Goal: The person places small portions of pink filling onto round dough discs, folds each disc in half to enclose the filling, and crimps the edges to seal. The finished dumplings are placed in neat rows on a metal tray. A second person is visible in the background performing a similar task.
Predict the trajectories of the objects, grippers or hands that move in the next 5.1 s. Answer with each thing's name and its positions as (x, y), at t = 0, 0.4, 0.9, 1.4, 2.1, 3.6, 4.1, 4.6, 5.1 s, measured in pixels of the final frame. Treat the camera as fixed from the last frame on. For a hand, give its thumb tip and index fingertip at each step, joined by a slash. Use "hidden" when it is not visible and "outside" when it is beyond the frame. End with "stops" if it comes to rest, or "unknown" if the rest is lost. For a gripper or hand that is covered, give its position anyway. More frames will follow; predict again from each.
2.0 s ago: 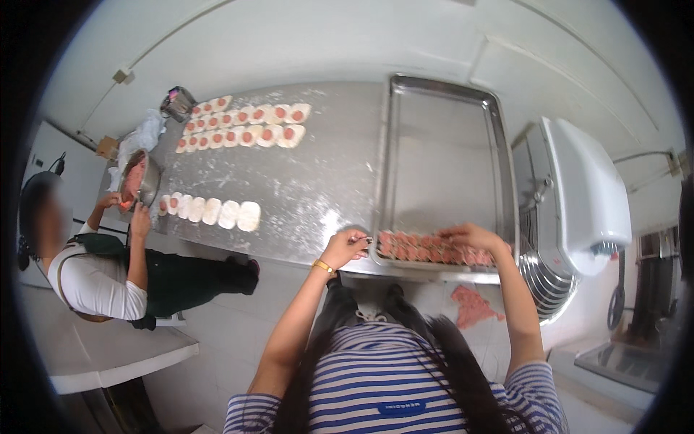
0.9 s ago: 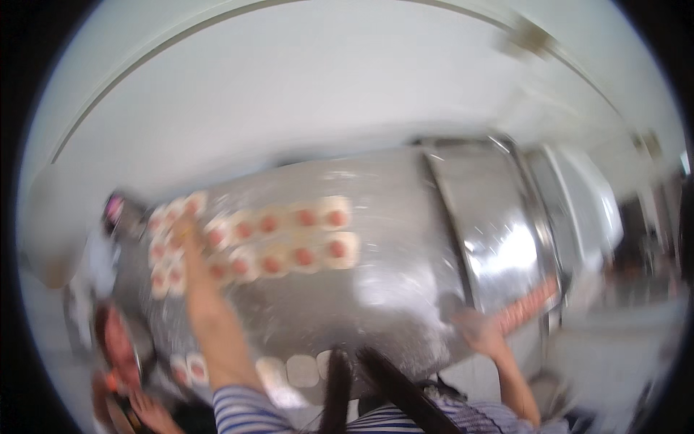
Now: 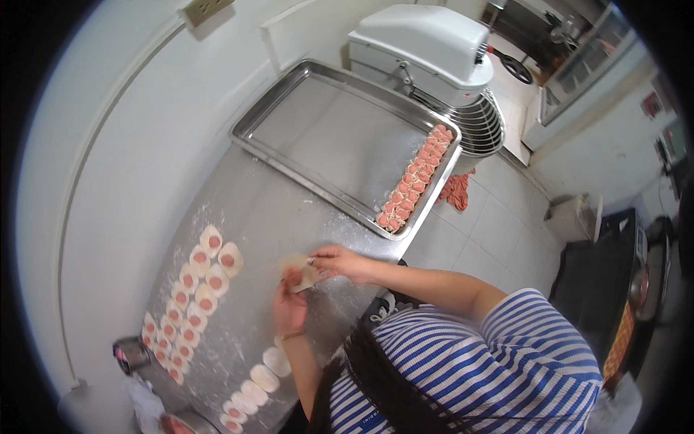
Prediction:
dumpling wrapper with pink filling: (297, 273) (337, 270) (340, 265) (335, 266) (349, 272) (350, 272) (352, 271) (348, 281) (368, 205)
left hand: (279, 283)/(285, 269) (328, 280)/(325, 272) (335, 275)/(331, 269) (336, 280)/(325, 275) (351, 278)/(337, 274) (355, 273)/(345, 273) (353, 278)/(344, 274) (351, 285)/(342, 280) (358, 278)/(348, 271)
right hand: (312, 263)/(307, 263) (346, 257)/(341, 256) (347, 261)/(341, 255) (349, 263)/(339, 256) (357, 263)/(344, 258) (358, 263)/(351, 262) (360, 259)/(350, 260) (359, 268)/(347, 270) (373, 204)/(360, 203)

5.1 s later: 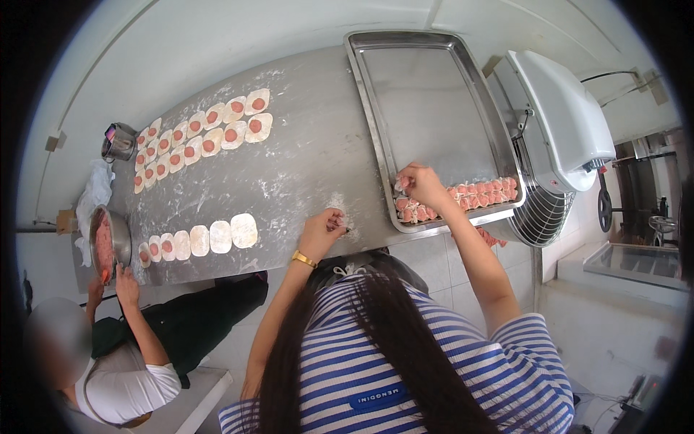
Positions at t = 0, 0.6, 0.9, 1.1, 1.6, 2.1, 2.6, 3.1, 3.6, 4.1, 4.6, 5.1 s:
dumpling wrapper with pink filling: (142, 139) (142, 139) (142, 139) (142, 139) (142, 139) (146, 140) (171, 106) (243, 119) (330, 147) (343, 160) (318, 152) (318, 152)
dumpling wrapper with pink filling: (153, 130) (153, 130) (153, 130) (153, 130) (153, 130) (153, 130) (153, 130) (153, 130) (161, 134) (156, 134) (211, 121) (328, 218)
left hand: (342, 230)/(340, 217) (363, 228)/(361, 215) (315, 203)/(314, 192) (249, 168)/(247, 161) (146, 153)/(145, 156) (145, 148)/(143, 153) (165, 116)/(173, 108) (167, 122)/(168, 122) (154, 142)/(151, 148) (149, 136)/(151, 136) (195, 138)/(200, 128) (308, 222)/(310, 212)
right hand: (407, 185)/(398, 175) (407, 191)/(397, 185) (413, 192)/(397, 184) (420, 195)/(402, 187) (349, 183)/(332, 174) (340, 190)/(329, 176) (267, 125)/(266, 126) (263, 108)/(255, 111) (351, 137)/(340, 138) (364, 150)/(352, 150) (349, 150)/(351, 145) (339, 206)/(336, 202)

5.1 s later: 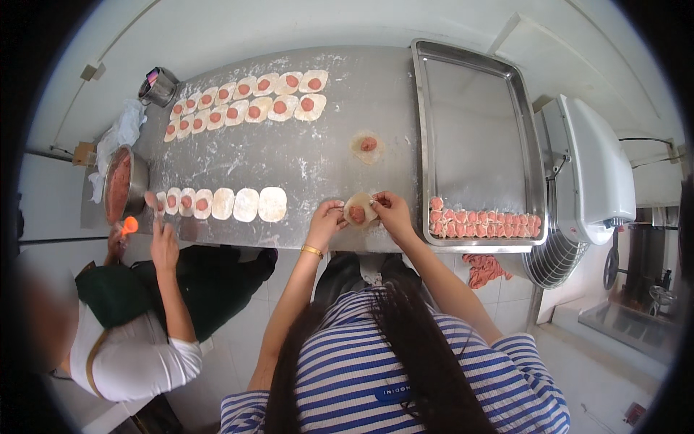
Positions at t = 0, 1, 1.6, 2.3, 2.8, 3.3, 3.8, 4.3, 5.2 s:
dumpling wrapper with pink filling: (360, 212) (363, 198) (366, 212) (370, 215) (370, 214) (370, 215) (364, 214) (449, 198) (442, 199)
left hand: (340, 211)/(343, 201) (352, 210)/(348, 201) (360, 218)/(356, 213) (366, 220)/(363, 211) (370, 222)/(366, 213) (370, 222)/(365, 212) (357, 215)/(356, 207) (349, 156)/(342, 152) (347, 157)/(343, 155)
right hand: (373, 203)/(371, 198) (373, 209)/(372, 196) (376, 218)/(375, 199) (381, 217)/(375, 207) (382, 218)/(374, 210) (383, 218)/(377, 207) (377, 221)/(373, 211) (453, 203)/(447, 192) (450, 207)/(431, 196)

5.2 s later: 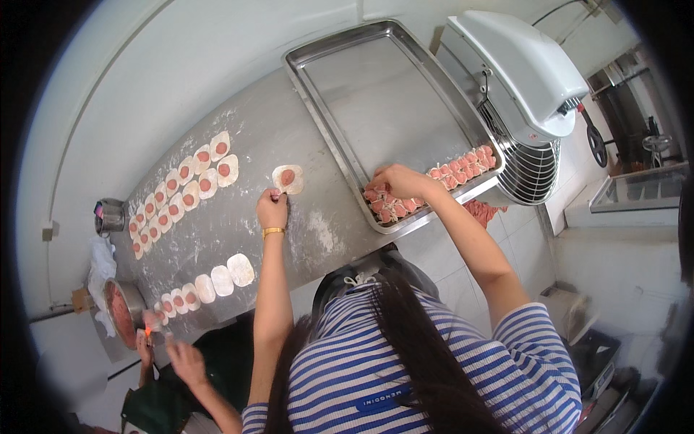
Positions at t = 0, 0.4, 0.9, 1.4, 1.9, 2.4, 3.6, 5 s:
dumpling wrapper with pink filling: (287, 178) (287, 178) (289, 186) (313, 222) (314, 223) (306, 213) (319, 229) (319, 236)
left hand: (282, 194)/(278, 194) (280, 192)/(276, 193) (276, 195)/(279, 191) (305, 232)/(307, 223) (312, 228)/(310, 219) (305, 225)/(299, 215) (330, 232)/(323, 227) (319, 238)/(316, 233)
right hand: (393, 188)/(370, 187) (394, 188)/(377, 185) (351, 178)/(341, 161) (321, 209)/(320, 208) (331, 221)/(326, 209) (328, 214)/(323, 202) (337, 223)/(325, 217) (336, 235)/(328, 233)

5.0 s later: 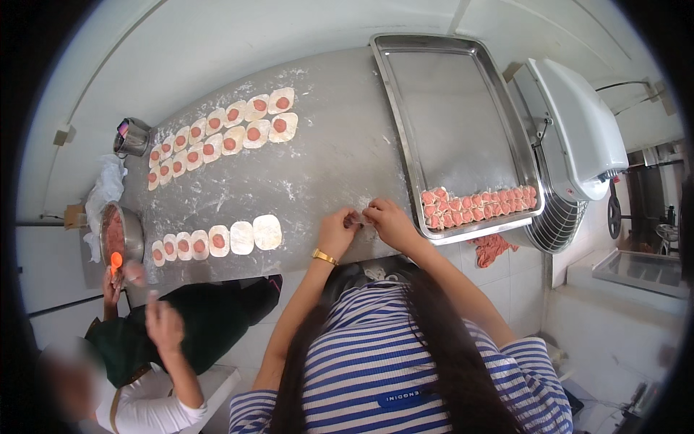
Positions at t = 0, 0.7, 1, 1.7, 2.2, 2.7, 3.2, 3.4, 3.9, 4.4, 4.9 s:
dumpling wrapper with pink filling: (361, 217) (454, 181) (445, 188) (447, 186) stops
dumpling wrapper with pink filling: (282, 127) (282, 127) (279, 124) (278, 127) (309, 142) (349, 201) (358, 199) (358, 201) (356, 190) (365, 199) (365, 208)
left hand: (355, 219)/(354, 213) (277, 138)/(269, 140) (274, 137)/(264, 141) (264, 132)/(264, 130) (287, 149)/(292, 141) (331, 197)/(336, 191) (343, 208)/(344, 196) (348, 209)/(347, 196) (348, 200)/(344, 191) (356, 209)/(352, 202) (363, 216)/(359, 204)
right hand: (375, 221)/(368, 216) (460, 183)/(453, 174) (455, 192)/(443, 183) (453, 190)/(437, 180) (423, 168)/(416, 155) (360, 185)/(354, 184) (370, 196)/(367, 189) (370, 202)/(365, 193) (368, 199)/(366, 187) (374, 208)/(369, 188) (378, 208)/(369, 199)

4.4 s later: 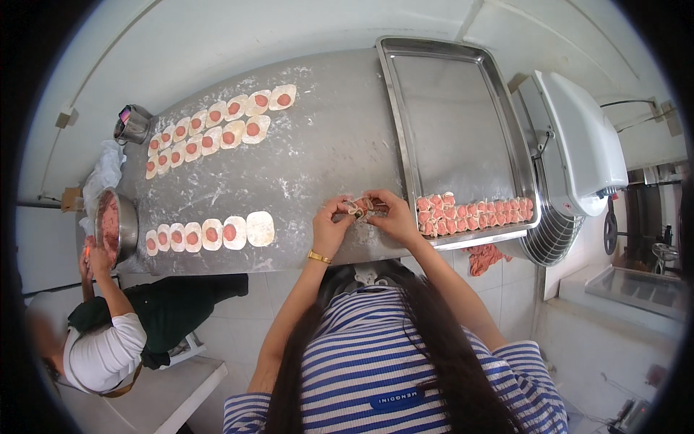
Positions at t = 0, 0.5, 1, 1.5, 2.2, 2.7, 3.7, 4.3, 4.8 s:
dumpling wrapper with pink filling: (360, 206) (360, 216) (360, 215) (361, 215) (363, 215) (362, 210) (456, 197) stops
dumpling wrapper with pink filling: (255, 129) (255, 129) (255, 129) (255, 129) (255, 129) (255, 129) (269, 144) (332, 186) (362, 189)
left hand: (351, 216)/(348, 208) (358, 223)/(355, 210) (363, 223)/(357, 214) (362, 223)/(356, 217) (359, 221)/(357, 211) (302, 175)/(299, 171) (255, 146)/(259, 142) (312, 193)/(315, 185) (339, 197)/(344, 181)
right hand: (369, 216)/(366, 195) (373, 216)/(365, 206) (372, 219)/(364, 209) (371, 217)/(363, 210) (372, 215)/(366, 206) (372, 219)/(361, 211) (462, 202)/(450, 193) (458, 201)/(441, 190) (397, 179)/(392, 171)

